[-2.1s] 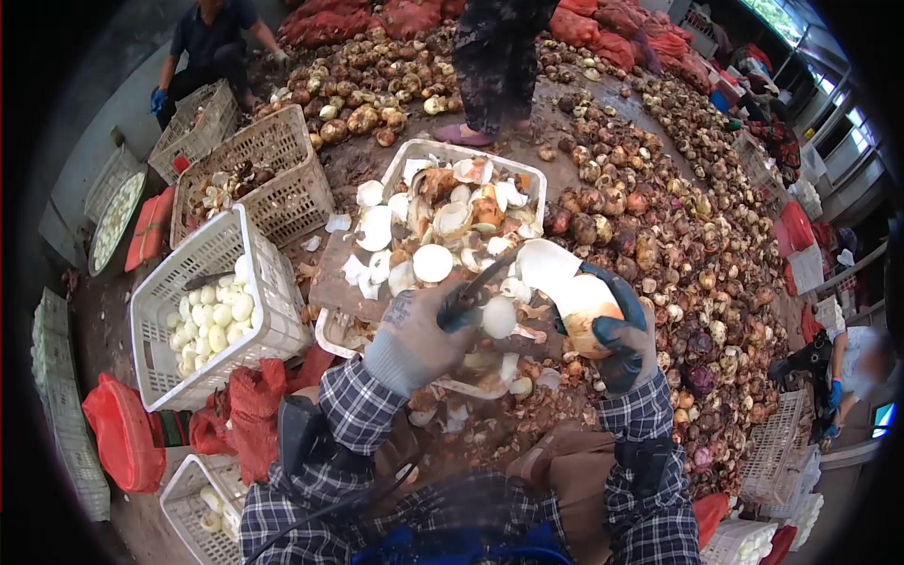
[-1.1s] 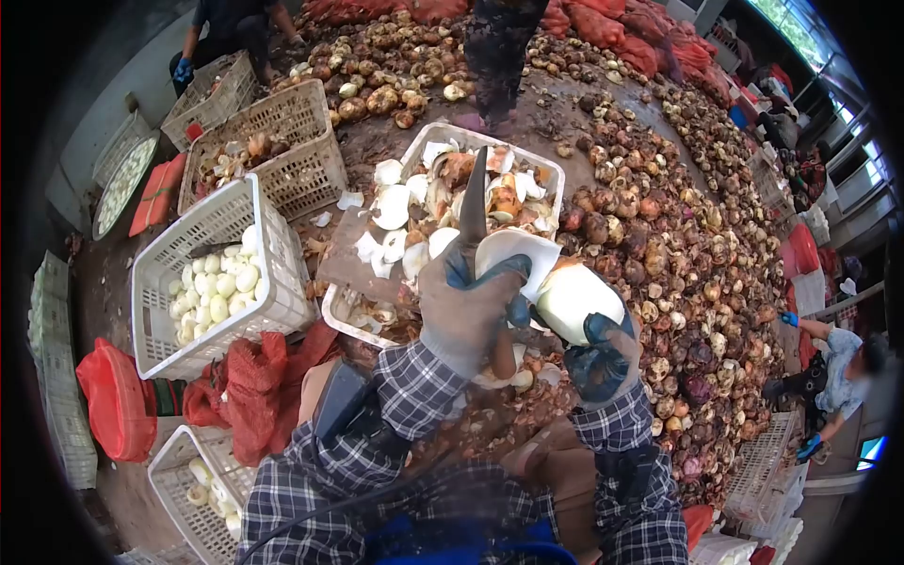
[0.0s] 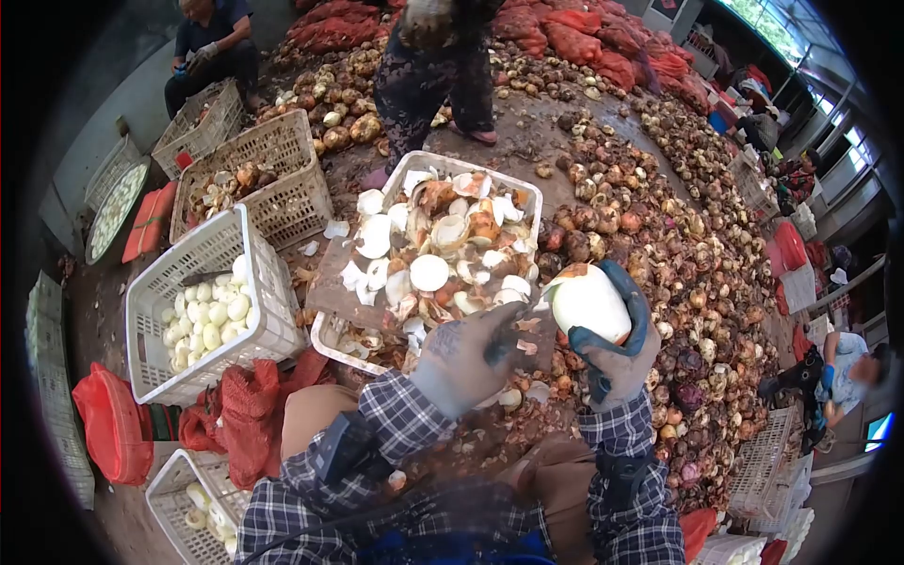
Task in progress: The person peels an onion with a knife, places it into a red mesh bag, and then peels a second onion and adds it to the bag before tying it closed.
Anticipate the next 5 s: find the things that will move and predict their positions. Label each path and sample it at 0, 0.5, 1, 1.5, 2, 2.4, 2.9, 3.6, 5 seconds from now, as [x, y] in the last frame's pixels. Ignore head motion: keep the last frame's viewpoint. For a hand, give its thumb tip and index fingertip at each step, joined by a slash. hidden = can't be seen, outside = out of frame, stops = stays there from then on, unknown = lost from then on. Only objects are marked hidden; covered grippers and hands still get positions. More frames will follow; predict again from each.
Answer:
knife with wooden handle: [511, 322] [470, 314] [445, 321] [403, 279] [414, 274] [482, 320] [432, 277] [446, 306] [394, 308]
large white onion: [590, 305] [567, 304] [524, 272] [463, 287] [481, 297] [512, 278] [471, 289] [499, 295] [451, 309]
left hand: [511, 351]/[517, 305] [483, 342]/[489, 331] [462, 311]/[469, 314] [410, 288]/[431, 272] [441, 298]/[432, 264] [463, 347]/[460, 286] [455, 308]/[446, 261] [450, 332]/[444, 279] [400, 296]/[422, 295]
right hand: [575, 330]/[613, 273] [582, 315]/[569, 280] [558, 279]/[533, 255] [466, 300]/[485, 244] [528, 278]/[487, 254] [562, 266]/[523, 249] [494, 285]/[487, 242] [519, 293]/[505, 263] [433, 337]/[463, 248]

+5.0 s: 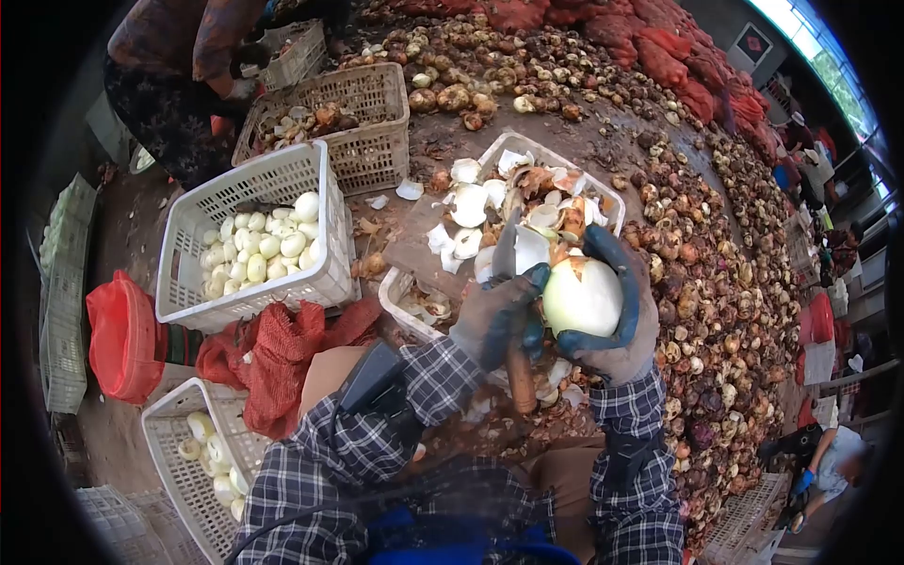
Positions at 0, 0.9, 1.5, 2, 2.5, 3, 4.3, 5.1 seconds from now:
knife with wooden handle: [507, 282] [571, 309] [536, 291] [541, 291] [543, 291] [518, 254] [524, 279] [554, 270]
large white onion: [582, 297] [619, 290] [581, 293] [587, 294] [586, 292] [599, 301] [599, 292] [626, 293]
left hand: [521, 271]/[535, 276] [544, 334]/[549, 287] [529, 312]/[523, 272] [542, 307]/[525, 270] [549, 304]/[533, 275] [525, 268]/[518, 239] [520, 294]/[522, 279] [569, 290]/[570, 280]
right hand: [561, 320]/[602, 242] [627, 305]/[626, 251] [558, 311]/[601, 251] [569, 320]/[600, 250] [578, 323]/[599, 259] [627, 302]/[592, 268] [581, 310]/[618, 249] [669, 292]/[622, 258]

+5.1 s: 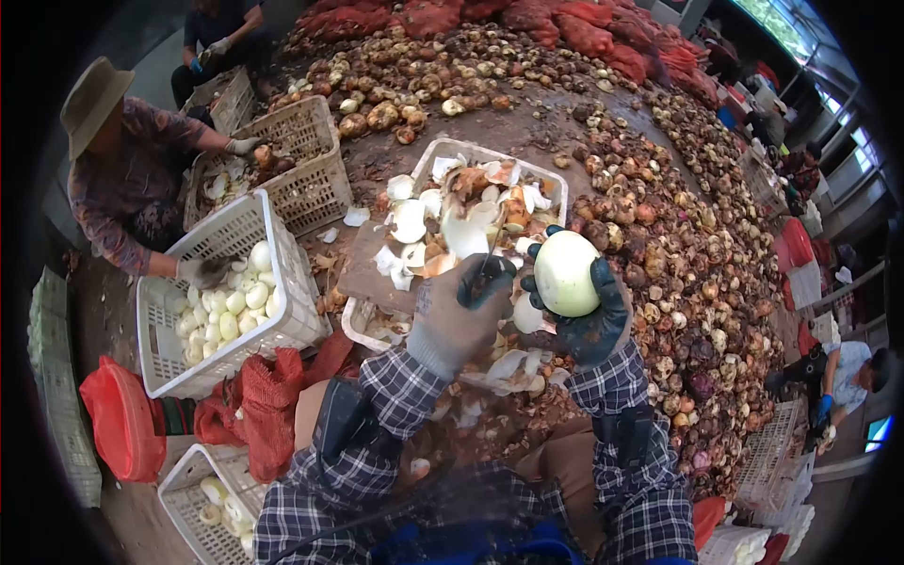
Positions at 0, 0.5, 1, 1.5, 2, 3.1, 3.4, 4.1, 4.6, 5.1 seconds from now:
knife with wooden handle: [487, 268] [556, 317] [539, 330] [517, 350] [479, 274] [485, 270] [480, 278] [525, 263] [541, 365] [520, 307]
large white onion: [568, 273] [685, 405] outside hidden hidden hidden hidden hidden hidden hidden
brown-skinned sprouted onion: hidden hidden hidden hidden hidden [609, 349] [616, 329] [623, 324] [650, 322] [624, 295]
left hand: [506, 284]/[507, 274] [574, 337]/[574, 326] [566, 335]/[558, 329] [535, 348]/[540, 326] [494, 274]/[493, 268] [502, 282]/[494, 270] [491, 285]/[487, 268] [556, 254]/[553, 246] [549, 376]/[546, 356] [529, 364]/[528, 347]
right hand: [610, 262]/[558, 239] [657, 420]/[717, 373] outside [703, 491]/[727, 470] [616, 299]/[623, 301] [593, 344]/[609, 350] [628, 338]/[627, 328] [630, 342]/[620, 298] [679, 315]/[660, 294] [641, 287]/[626, 277]

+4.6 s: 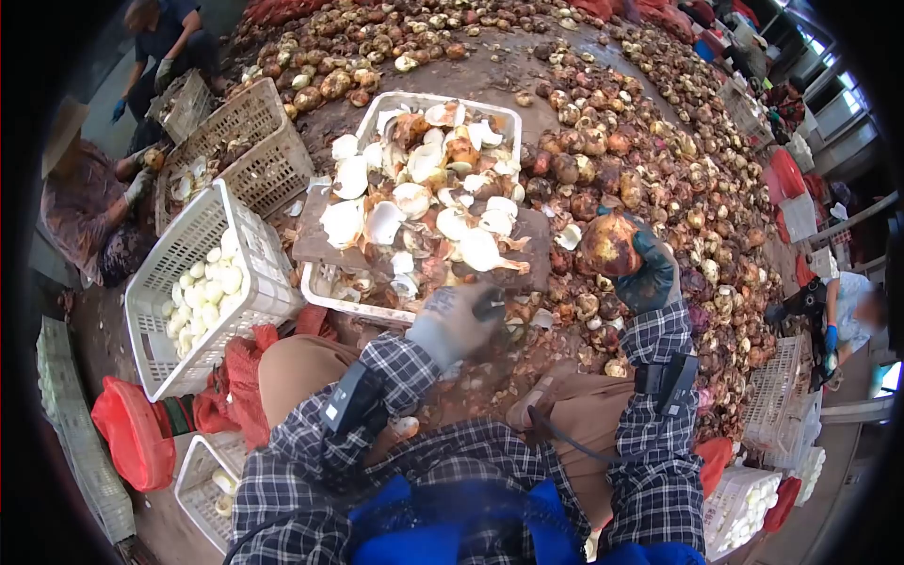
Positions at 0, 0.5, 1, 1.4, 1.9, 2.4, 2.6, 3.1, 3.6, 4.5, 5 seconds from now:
knife with wooden handle: [494, 304] [470, 245] [450, 200] [449, 247] [475, 268] [486, 253] [482, 260] [458, 263] [454, 258] [499, 266] [485, 265]
brown-skinned sprouted onion: [610, 246] [580, 219] [525, 242] [504, 249] [498, 248] [502, 245] [501, 246] [509, 248] [507, 254] [508, 250] [500, 249]
left hand: [503, 314]/[500, 293] [486, 304]/[486, 286] [450, 211]/[437, 207] [454, 259]/[449, 242] [476, 289]/[463, 264] [472, 291]/[465, 267] [480, 285]/[469, 261] [474, 299]/[459, 276] [466, 279]/[457, 273] [500, 306]/[483, 284] [489, 291]/[475, 271]
right hand: [642, 235]/[620, 214] [596, 208]/[581, 200] [513, 245]/[520, 231] [501, 266]/[513, 221] [496, 273]/[512, 222] [499, 270]/[511, 227] [496, 271]/[515, 224] [507, 264]/[517, 227] [522, 234]/[516, 224] [528, 226]/[522, 223] [519, 224]/[511, 220]

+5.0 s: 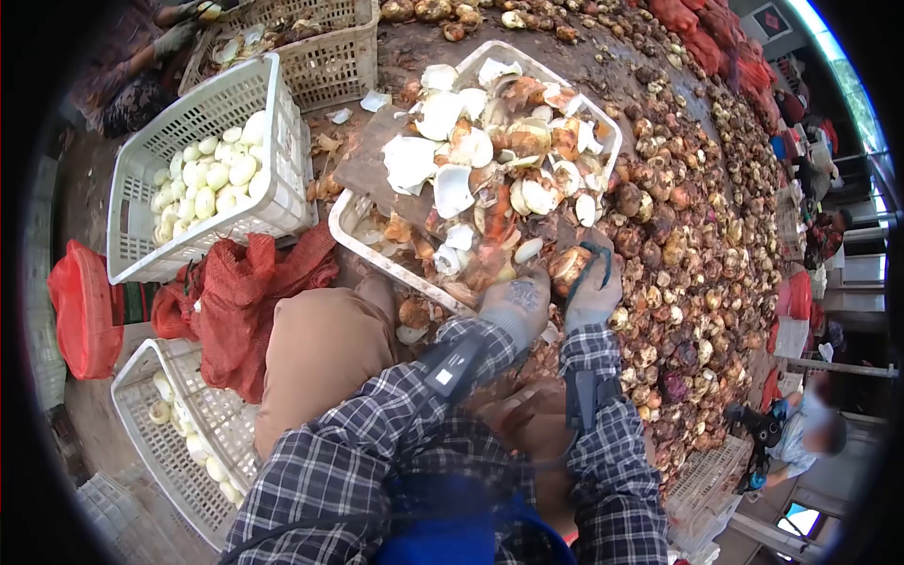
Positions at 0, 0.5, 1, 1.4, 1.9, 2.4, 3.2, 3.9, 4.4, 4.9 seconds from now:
knife with wooden handle: [544, 275] [547, 282] [567, 277] [591, 270] [639, 256] [671, 298] [641, 325] [649, 323] [627, 321] [636, 324]
brown-skinned sprouted onion: [571, 270] [575, 278] [568, 299] [619, 302] [704, 307] [709, 304] [703, 299] [689, 300] [722, 303] [679, 297]
left hand: [539, 304]/[529, 276] [541, 310]/[525, 292] [529, 312]/[525, 289] [541, 315]/[529, 293] [656, 270]/[653, 249] [641, 330]/[675, 278] [597, 350]/[628, 307] [594, 352]/[631, 306] [580, 350]/[614, 303] [587, 322]/[621, 282]
right hand: [603, 256]/[594, 246] [588, 262]/[597, 259] [575, 307]/[578, 295] [650, 329]/[624, 279] [673, 366]/[727, 242] [715, 354]/[715, 251] [680, 335]/[726, 256] [660, 331]/[712, 254] [728, 335]/[737, 262] [719, 322]/[681, 266]

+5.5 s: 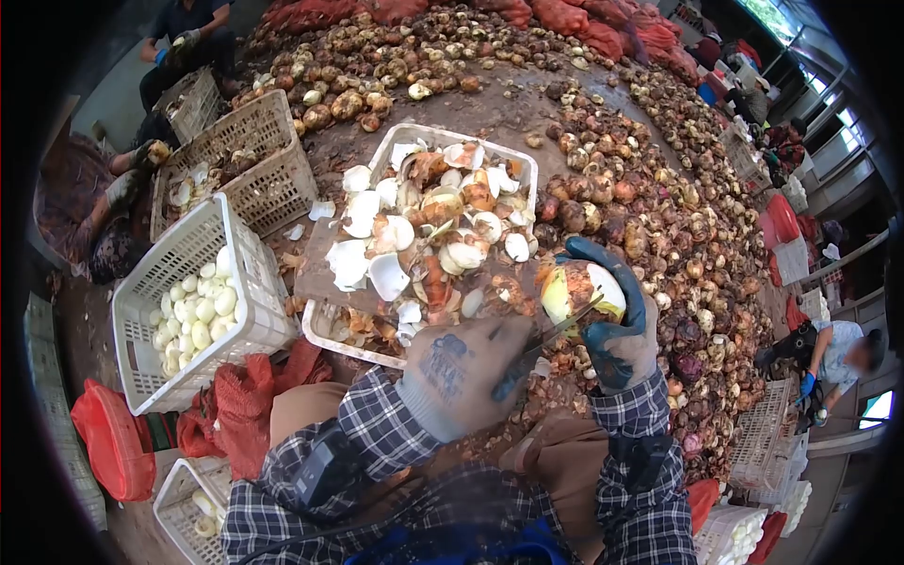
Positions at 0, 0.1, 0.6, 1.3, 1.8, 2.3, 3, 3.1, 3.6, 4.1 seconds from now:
knife with wooden handle: [554, 329] [554, 326] [552, 330] [546, 335] [534, 325] [508, 316] [498, 318] [501, 320] [482, 301] [481, 302]
brown-skinned sprouted onion: [582, 295] [573, 301] [586, 294] [610, 286] [585, 296] [573, 297] [551, 287] [553, 291] [547, 299] [539, 293]
left hand: [512, 377]/[526, 318] [516, 375]/[532, 316] [517, 377]/[532, 322] [502, 377]/[517, 320] [483, 344]/[494, 301] [493, 348]/[494, 303] [490, 347]/[482, 303] [490, 351]/[482, 306] [478, 330]/[478, 322] [480, 332]/[473, 308]
right hand: [592, 337]/[585, 249] [571, 345]/[582, 250] [573, 330]/[597, 245] [650, 299]/[619, 256] [637, 285]/[585, 263] [610, 299]/[579, 268] [552, 308]/[564, 257] [547, 313]/[563, 260] [564, 308]/[551, 276] [556, 292]/[548, 275]

